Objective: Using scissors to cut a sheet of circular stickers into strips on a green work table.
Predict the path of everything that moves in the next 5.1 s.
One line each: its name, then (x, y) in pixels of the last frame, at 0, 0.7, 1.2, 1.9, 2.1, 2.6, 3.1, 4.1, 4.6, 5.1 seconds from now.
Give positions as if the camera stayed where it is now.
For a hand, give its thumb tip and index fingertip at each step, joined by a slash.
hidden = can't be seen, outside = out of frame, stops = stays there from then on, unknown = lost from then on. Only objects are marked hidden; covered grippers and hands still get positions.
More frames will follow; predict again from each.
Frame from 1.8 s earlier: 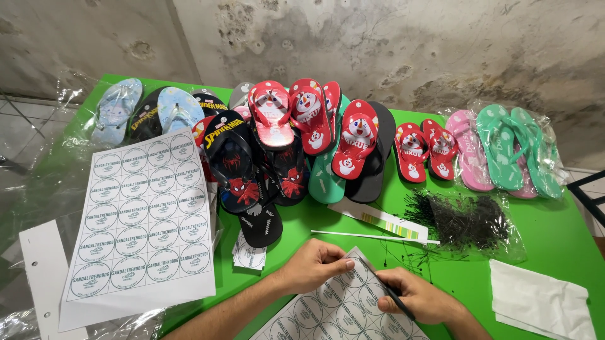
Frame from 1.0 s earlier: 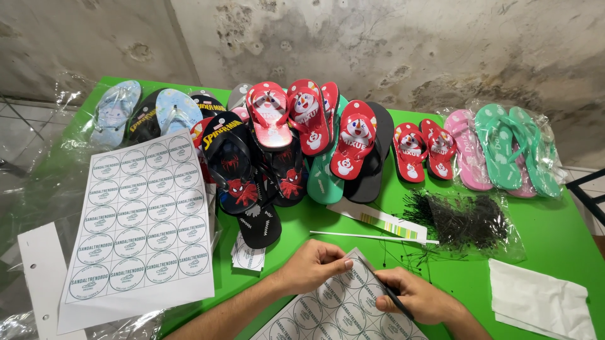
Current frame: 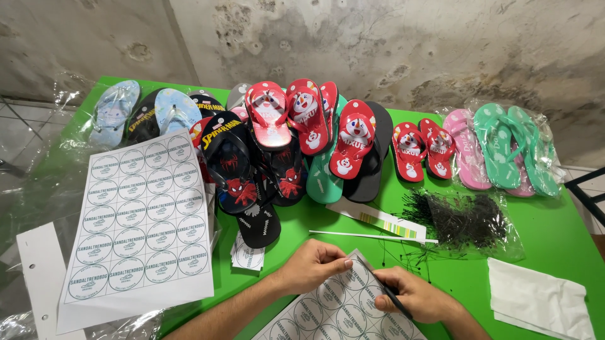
sheet of round green-printed stickers: (342, 311) (342, 311) (342, 311) (342, 311) (342, 311) (342, 311) (342, 312) (346, 311) (387, 264) (375, 204)
black-handled scissors: (386, 290) (385, 290) (385, 289) (384, 289) (384, 289) (384, 289) (384, 290) (390, 286) (486, 246) (442, 249)
left hand: (353, 264)/(355, 269) (353, 264)/(355, 270) (354, 265)/(355, 270) (354, 266)/(355, 271) (354, 266)/(356, 272) (354, 268)/(355, 273) (355, 267)/(355, 274) (354, 266)/(356, 271) (302, 214)/(346, 226) (352, 266)/(347, 248)
right hand: (374, 303)/(360, 302) (374, 302)/(359, 302) (373, 302)/(358, 302) (373, 303)/(358, 302) (373, 303)/(360, 303) (373, 303)/(361, 304) (372, 303)/(365, 304) (370, 298)/(379, 294) (470, 241)/(462, 217) (420, 236)/(434, 217)

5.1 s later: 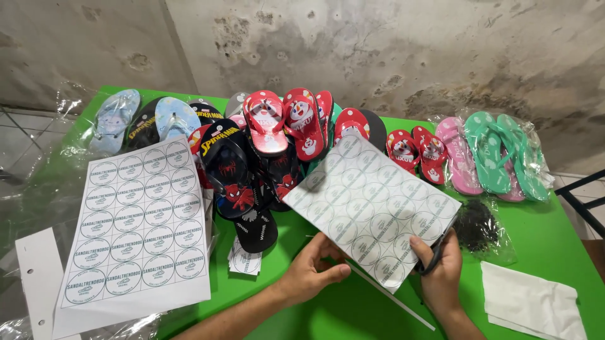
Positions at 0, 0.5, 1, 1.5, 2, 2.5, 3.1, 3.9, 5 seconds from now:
sheet of round green-printed stickers: (371, 208) (362, 231) (356, 224) (357, 229) (357, 191) (316, 211) (313, 207) (307, 208) (271, 214)
black-handled scissors: (437, 251) (467, 244) (447, 245) (431, 245) (426, 247) (394, 268) (402, 262) (393, 266) (370, 291)
left hand: (349, 269)/(344, 251) (324, 248)/(306, 258) (323, 240)/(316, 233) (331, 247)/(335, 241) (346, 301)/(350, 261) (350, 271)/(364, 279) (344, 257)/(354, 266) (350, 267)/(350, 285) (342, 256)/(339, 277)
right hand: (415, 239)/(428, 221) (441, 237)/(450, 227) (422, 245)/(422, 231) (410, 248)/(408, 233) (399, 251)/(400, 222) (370, 272)/(366, 237) (377, 267)/(370, 234) (367, 270)/(372, 258) (349, 304)/(356, 300)

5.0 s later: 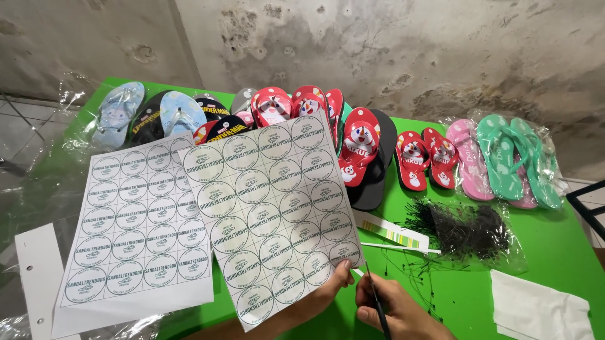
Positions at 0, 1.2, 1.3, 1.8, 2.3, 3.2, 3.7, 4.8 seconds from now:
left hand: (349, 261)/(345, 283) (353, 264)/(353, 260) (353, 264)/(351, 259) (352, 264)/(352, 257) (351, 264)/(353, 258) (352, 265)/(352, 256) stops

